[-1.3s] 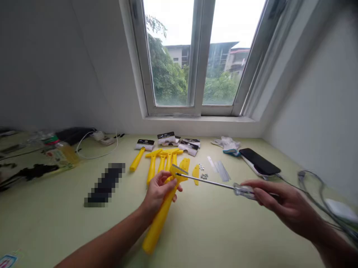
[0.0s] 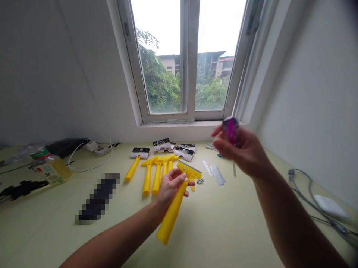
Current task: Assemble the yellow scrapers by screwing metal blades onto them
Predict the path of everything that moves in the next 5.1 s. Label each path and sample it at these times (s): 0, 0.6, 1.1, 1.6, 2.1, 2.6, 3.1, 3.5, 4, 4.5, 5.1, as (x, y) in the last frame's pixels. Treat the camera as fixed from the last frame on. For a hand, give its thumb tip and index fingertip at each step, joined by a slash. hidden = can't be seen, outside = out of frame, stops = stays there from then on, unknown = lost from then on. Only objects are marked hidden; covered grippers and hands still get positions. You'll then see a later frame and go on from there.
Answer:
yellow scraper with metal blade: (176, 202) (175, 208) (174, 208) (172, 208) (170, 207) (170, 206) (175, 215) (176, 217) (176, 217) (173, 209) (164, 195)
screwdriver with clear purple handle: (232, 141) (193, 160) (190, 163) (192, 161) (194, 160) (199, 157) (261, 161) (256, 161) (250, 163) (237, 148) (219, 137)
left hand: (188, 173)/(184, 171) (188, 176)/(184, 174) (186, 176)/(183, 174) (187, 174)/(183, 170) (185, 173)/(179, 171) (184, 173)/(177, 170) (191, 179)/(184, 178) (192, 181)/(185, 180) (193, 183)/(186, 182) (187, 177)/(181, 176) (173, 161)/(167, 162)
right hand: (219, 140)/(216, 139) (186, 168)/(195, 166) (184, 168)/(191, 168) (184, 167)/(194, 167) (184, 167)/(194, 168) (188, 164)/(200, 166) (286, 142)/(292, 165) (271, 145)/(277, 165) (266, 146)/(274, 167) (247, 142)/(234, 146) (219, 129)/(240, 119)

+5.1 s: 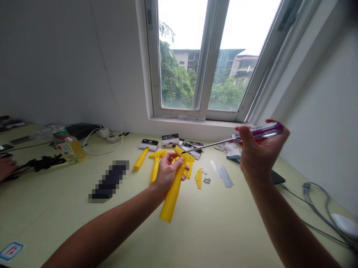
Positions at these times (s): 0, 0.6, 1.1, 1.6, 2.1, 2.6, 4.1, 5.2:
yellow scraper with metal blade: (175, 188) (169, 177) (169, 177) (168, 176) (168, 176) (169, 177) (169, 175) (180, 193)
screwdriver with clear purple handle: (241, 138) (230, 140) (219, 144) (220, 146) (220, 145) (222, 149) (250, 164) (217, 204)
left hand: (186, 156)/(179, 156) (179, 151)/(173, 150) (178, 153)/(172, 153) (178, 153)/(171, 152) (178, 153)/(172, 153) (179, 153)/(172, 152) (179, 152)/(174, 148) (195, 171)/(185, 152)
right hand: (242, 129)/(267, 121) (252, 133)/(252, 136) (237, 143)/(235, 138) (240, 145)/(241, 133) (240, 143)/(240, 134) (243, 143)/(242, 136) (252, 145)/(241, 147) (210, 171)/(209, 173)

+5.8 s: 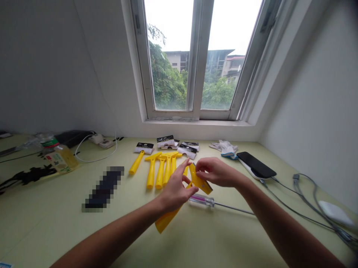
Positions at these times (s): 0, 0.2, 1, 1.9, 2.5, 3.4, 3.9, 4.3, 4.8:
yellow scraper with metal blade: (179, 203) (178, 206) (177, 205) (184, 184) (173, 186) (173, 196) (175, 197) (174, 195) (174, 193)
left hand: (198, 188)/(190, 158) (200, 193)/(194, 161) (198, 191)/(193, 161) (194, 182)/(198, 167) (189, 170)/(186, 157) (188, 171)/(188, 174) (192, 175)/(191, 172) (191, 173)/(191, 171) (190, 171)/(190, 171)
right hand: (199, 171)/(200, 174) (198, 174)/(199, 177) (196, 173)/(194, 175) (193, 165)/(197, 158) (204, 170)/(203, 173) (200, 168)/(198, 168) (200, 168)/(197, 169) (198, 166)/(198, 166) (196, 167)/(194, 166)

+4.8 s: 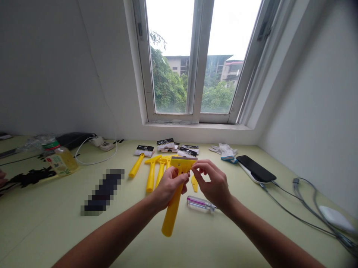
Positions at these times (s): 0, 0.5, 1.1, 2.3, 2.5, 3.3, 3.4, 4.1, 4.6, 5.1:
yellow scraper with metal blade: (175, 197) (174, 196) (174, 196) (174, 197) (174, 197) (173, 198) (173, 198) (172, 197) (169, 191) (168, 187)
screwdriver with clear purple handle: (211, 207) (211, 207) (211, 207) (239, 150) (237, 150) (235, 162) (233, 167) (236, 153) (230, 155) (221, 152)
small metal screw: (192, 168) (192, 167) (190, 165) (187, 165) (186, 166) (186, 166) (186, 167) (186, 165) (183, 162) (178, 160)
left hand: (190, 175)/(190, 175) (190, 176)/(189, 176) (188, 173)/(188, 174) (185, 175)/(184, 174) (184, 175)/(184, 174) (185, 176)/(184, 175) (185, 177)/(184, 175) (186, 170)/(183, 172) (183, 167)/(180, 169) (180, 164)/(176, 167)
right hand: (196, 171)/(194, 170) (197, 170)/(195, 169) (196, 168)/(201, 166) (255, 149)/(255, 140) (254, 150)/(253, 140) (248, 169)/(249, 152) (244, 177)/(245, 158) (239, 154)/(253, 146) (231, 161)/(249, 146) (235, 153)/(237, 147)

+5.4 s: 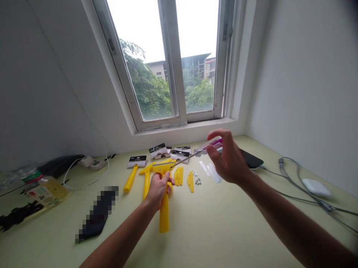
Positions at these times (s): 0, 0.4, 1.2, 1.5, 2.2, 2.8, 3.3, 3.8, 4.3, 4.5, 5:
yellow scraper with metal blade: (164, 197) (157, 193) (158, 194) (158, 197) (157, 197) (156, 196) (154, 187) (164, 190) (167, 194) stops
screwdriver with clear purple handle: (200, 150) (196, 154) (179, 156) (178, 158) (181, 159) (186, 157) (202, 144) (215, 160) (218, 171) stops
small metal screw: (171, 167) (163, 163) (161, 165) (162, 166) (163, 166) (163, 166) hidden hidden hidden hidden hidden
left hand: (171, 170)/(168, 174) (166, 167)/(163, 170) (162, 167)/(160, 172) (164, 167)/(161, 174) (164, 167)/(161, 173) (166, 169)/(161, 173) (154, 166)/(156, 161) (169, 171)/(159, 158) (171, 173)/(163, 172) (170, 173)/(166, 173) (171, 174)/(169, 173)
right hand: (207, 150)/(207, 142) (209, 151)/(204, 135) (205, 147)/(204, 140) (207, 148)/(206, 141) (204, 151)/(204, 144) (205, 154)/(204, 146) (215, 138)/(217, 137) (222, 162)/(221, 161) (210, 160)/(210, 156) (188, 157)/(191, 153) (184, 153)/(186, 153)

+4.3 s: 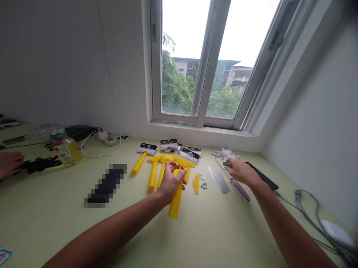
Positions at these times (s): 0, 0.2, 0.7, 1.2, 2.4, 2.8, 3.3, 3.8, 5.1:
yellow scraper with metal blade: (178, 188) (180, 190) (179, 190) (169, 151) (181, 158) (182, 159) (182, 158) (187, 164) (196, 183)
black and white cardboard sleeve: (190, 155) (190, 155) (191, 154) (186, 180) (187, 179) (187, 180) (185, 179) (189, 181) (192, 170)
left hand: (187, 169)/(177, 166) (185, 169)/(179, 168) (186, 170)/(183, 168) (170, 136)/(164, 133) (181, 148)/(183, 147) (184, 149)/(183, 148) (186, 147)/(183, 150) (187, 150)/(179, 142) (191, 157)/(191, 158)
right hand: (224, 169)/(223, 165) (201, 159)/(203, 156) (197, 154)/(198, 155) (196, 178)/(194, 176) (197, 169)/(197, 170) (198, 168)/(197, 171) (196, 170)/(198, 173) (197, 169)/(200, 172) (197, 171)/(206, 156)

